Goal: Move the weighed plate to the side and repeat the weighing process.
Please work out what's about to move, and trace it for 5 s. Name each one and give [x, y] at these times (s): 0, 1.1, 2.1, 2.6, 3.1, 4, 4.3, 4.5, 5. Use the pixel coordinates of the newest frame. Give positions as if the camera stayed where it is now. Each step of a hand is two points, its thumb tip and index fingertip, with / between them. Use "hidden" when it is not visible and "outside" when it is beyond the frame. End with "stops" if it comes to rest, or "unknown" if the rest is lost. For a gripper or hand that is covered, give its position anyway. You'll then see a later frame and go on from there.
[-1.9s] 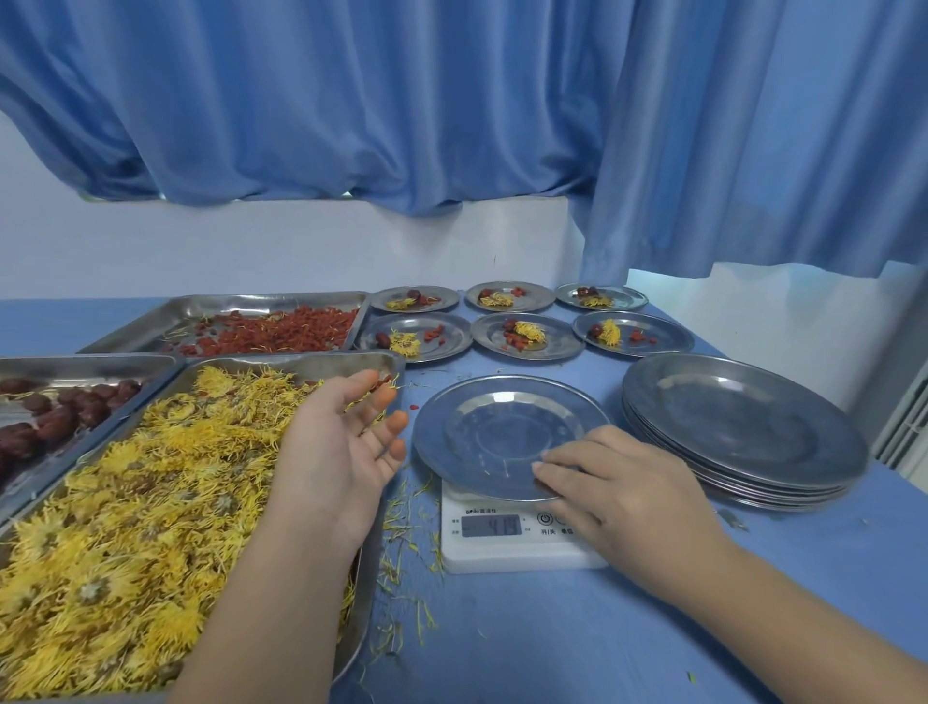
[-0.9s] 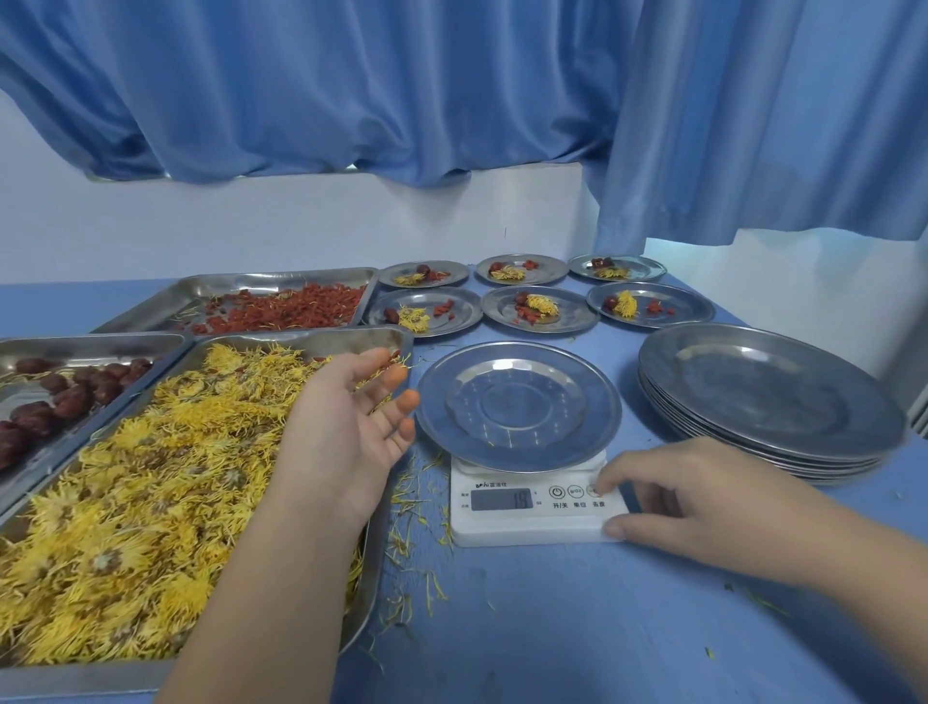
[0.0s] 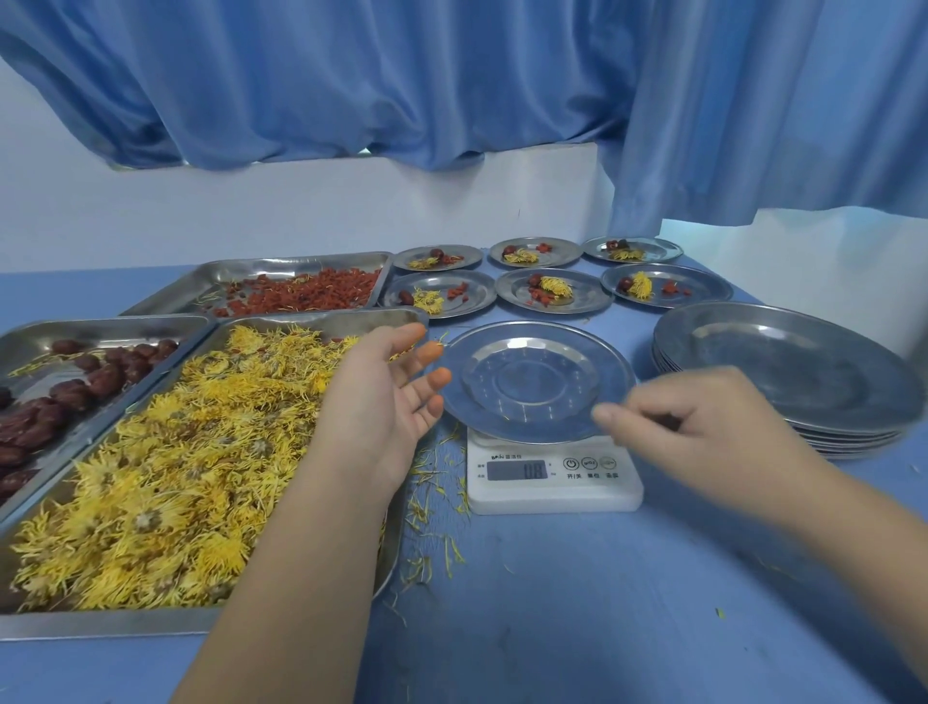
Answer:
pale dried chrysanthemum: hidden hidden [501, 358] [497, 377] stops
red date: hidden hidden hidden hidden hidden hidden [323, 334] [445, 360] [499, 397]
left hand: [416, 332]/[427, 324] [362, 383]/[363, 368] [495, 344]/[515, 323] [436, 333]/[446, 329] [139, 324]/[153, 332] [143, 327]/[153, 345] [334, 313]/[342, 326] [459, 335]/[457, 357] [514, 359]/[485, 364]
right hand: [596, 410]/[660, 450] [561, 417]/[631, 453] [586, 394]/[649, 437] [510, 434]/[571, 470] [431, 449]/[474, 477] [430, 432]/[470, 468] [509, 380]/[531, 419] [543, 365]/[563, 406] [540, 369]/[563, 404]

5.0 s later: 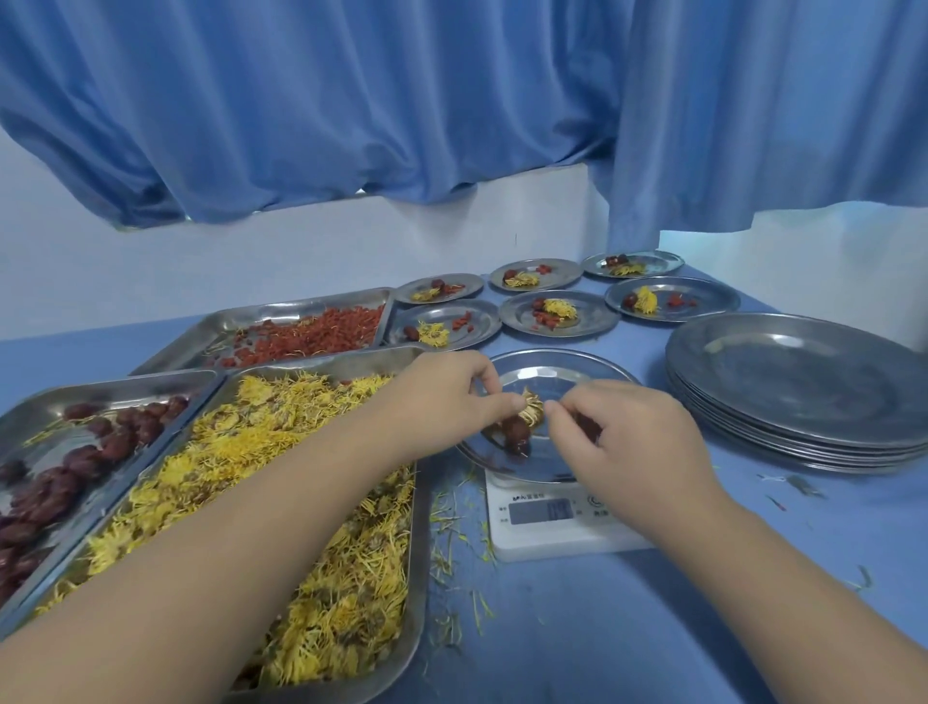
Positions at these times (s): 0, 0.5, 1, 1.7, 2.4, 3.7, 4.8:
pinch of goji berries: hidden hidden hidden hidden [333, 344] [537, 353] [541, 383]
left hand: [527, 394]/[497, 400] [370, 335]/[363, 348] [319, 297]/[307, 322] [343, 350]/[349, 344] [337, 332]/[343, 333] [541, 344]/[556, 335] [520, 337]/[557, 336]
right hand: [555, 404]/[583, 439] [505, 370]/[540, 403] [487, 324]/[514, 354] [508, 316]/[533, 347] [506, 311]/[534, 340] [549, 248]/[573, 281] [655, 368]/[706, 405]

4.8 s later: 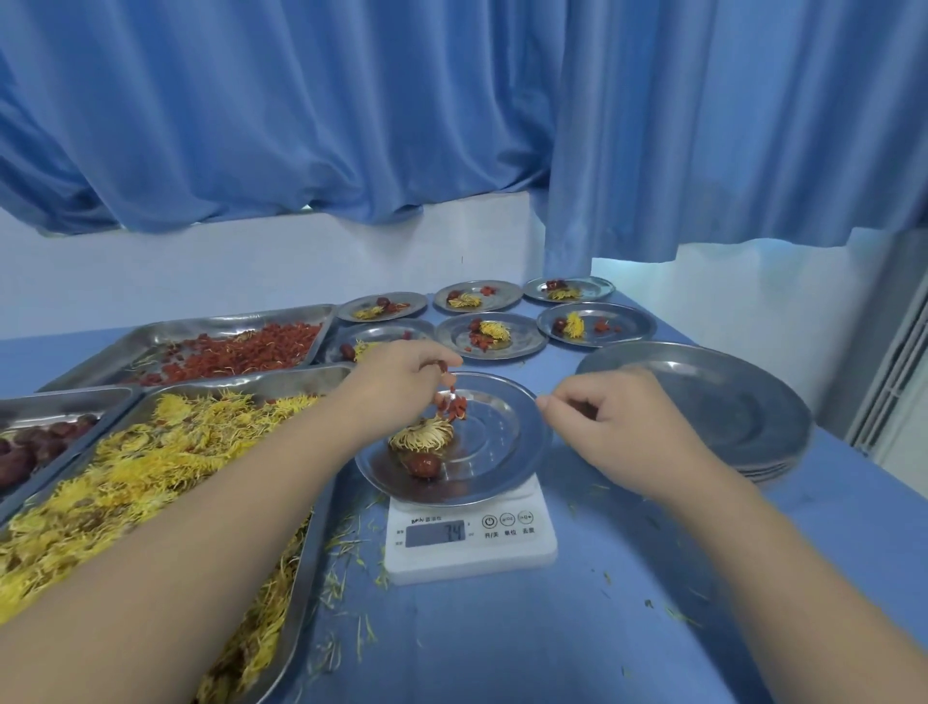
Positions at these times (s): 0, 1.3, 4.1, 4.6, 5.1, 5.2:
left hand: [432, 362]/[466, 363] [428, 348]/[441, 353] unknown
right hand: [543, 397]/[586, 431] [547, 411]/[576, 450] unknown

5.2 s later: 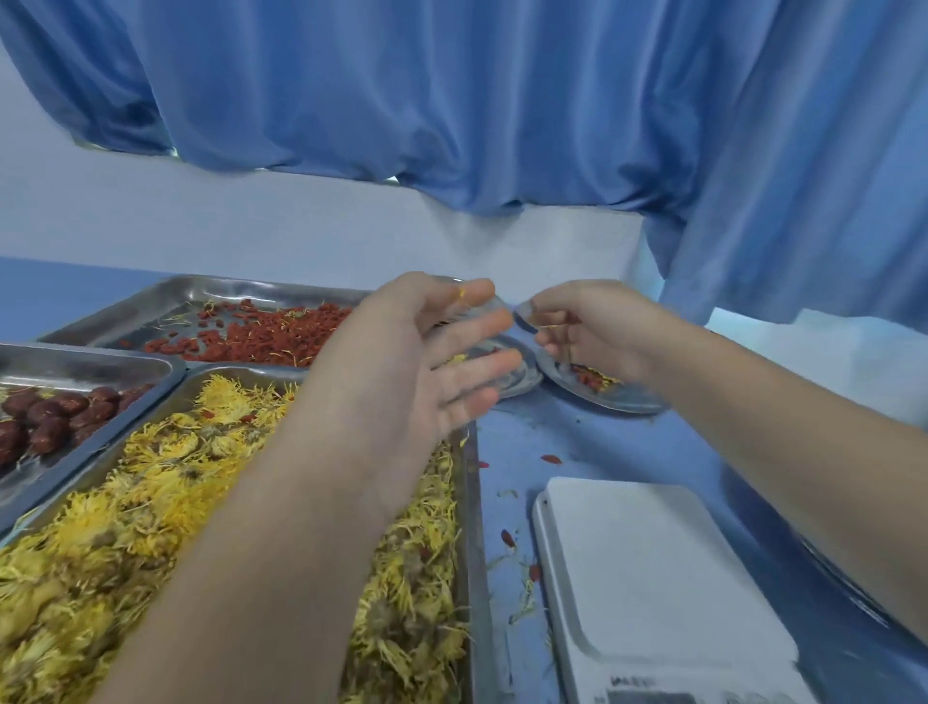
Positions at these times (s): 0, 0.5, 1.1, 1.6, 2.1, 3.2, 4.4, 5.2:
larger steel plate: outside outside outside [889, 472] [646, 519] [670, 536] stops
left hand: [451, 284]/[499, 278] [520, 351]/[547, 358] [530, 369]/[555, 375] [538, 375]/[561, 379] [499, 355]/[522, 354] [502, 365]/[521, 366] [501, 367]/[507, 378] [358, 424]/[378, 424]
right hand: [532, 307]/[529, 307] [812, 525]/[809, 503] [861, 548]/[858, 549] [909, 490]/[892, 493] [772, 604]/[770, 619] outside/[795, 694] outside outside

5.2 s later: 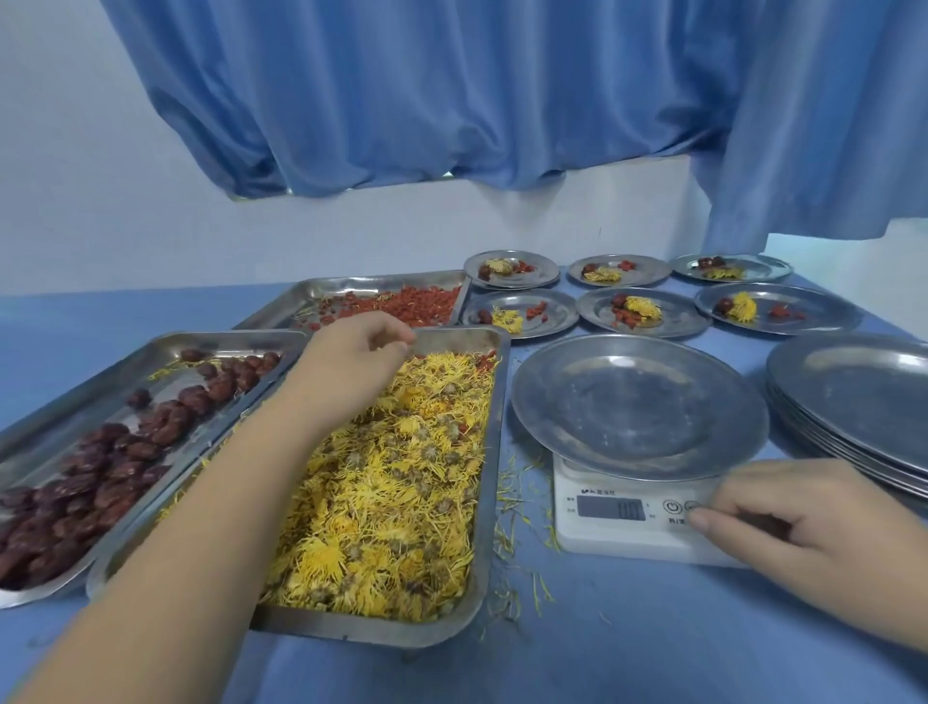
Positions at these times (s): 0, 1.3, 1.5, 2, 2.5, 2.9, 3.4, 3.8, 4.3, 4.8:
yellow dried chrysanthemum: hidden [501, 319] [589, 336] [654, 423] stops
yellow dried chrysanthemum: hidden hidden hidden hidden [421, 382] [530, 357] [625, 403] stops
left hand: [408, 340]/[421, 340] [516, 323]/[497, 338] [621, 349]/[601, 338] [457, 385]/[428, 392] [439, 364]/[429, 381] [543, 348]/[541, 361] [586, 394]/[585, 358] [269, 330]/[262, 351] [249, 380]/[288, 374] [276, 340]/[270, 342]
right hand: [694, 507]/[739, 533] [712, 511]/[765, 533] [710, 510]/[776, 537] [695, 519]/[751, 541] [715, 511]/[772, 533] [719, 503]/[765, 537] [654, 486]/[708, 538] [517, 447]/[560, 487] [504, 461]/[537, 493] [517, 451]/[548, 488]

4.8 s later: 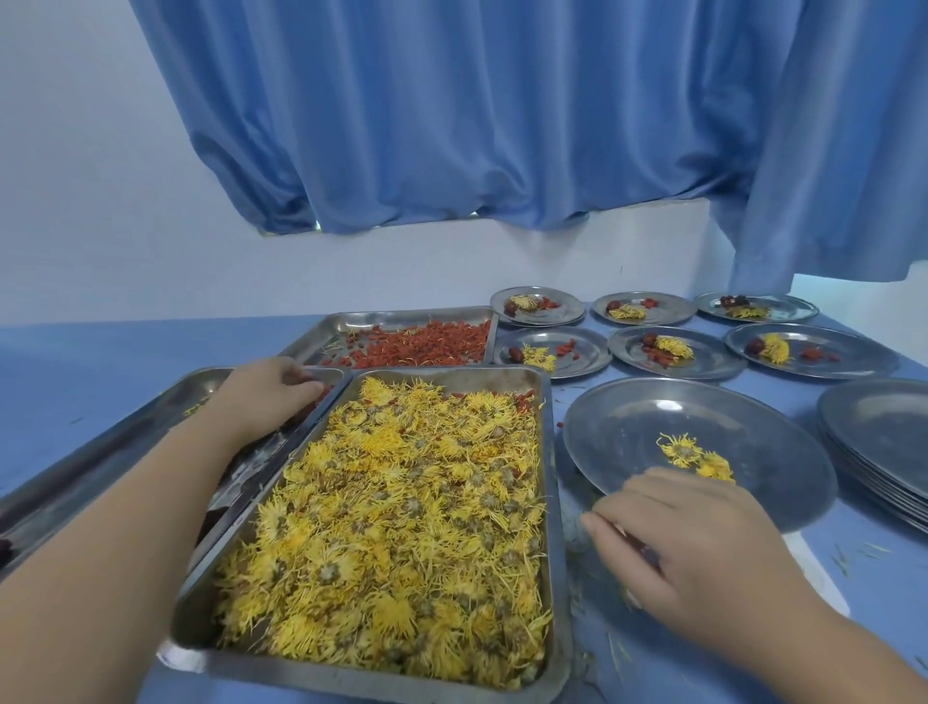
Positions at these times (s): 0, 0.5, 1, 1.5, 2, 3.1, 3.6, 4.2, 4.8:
red date: [315, 392] [583, 395] [638, 472] stops
pinch of goji berries: hidden hidden hidden hidden hidden hidden [450, 345] [619, 393] [643, 428]
left hand: [322, 380]/[315, 381] [604, 406]/[611, 400] [627, 388]/[593, 376] [425, 321]/[420, 335] [459, 361]/[439, 363] [448, 353]/[447, 357] [447, 335]/[459, 342] [620, 380]/[641, 385] [633, 402]/[649, 379]
right hand: [594, 505]/[623, 542] [831, 386]/[778, 434] [776, 364]/[748, 423] [626, 312]/[630, 345] [614, 337]/[625, 361] [626, 331]/[630, 355] [636, 324]/[642, 348] [693, 290]/[703, 317] [808, 442]/[816, 471]

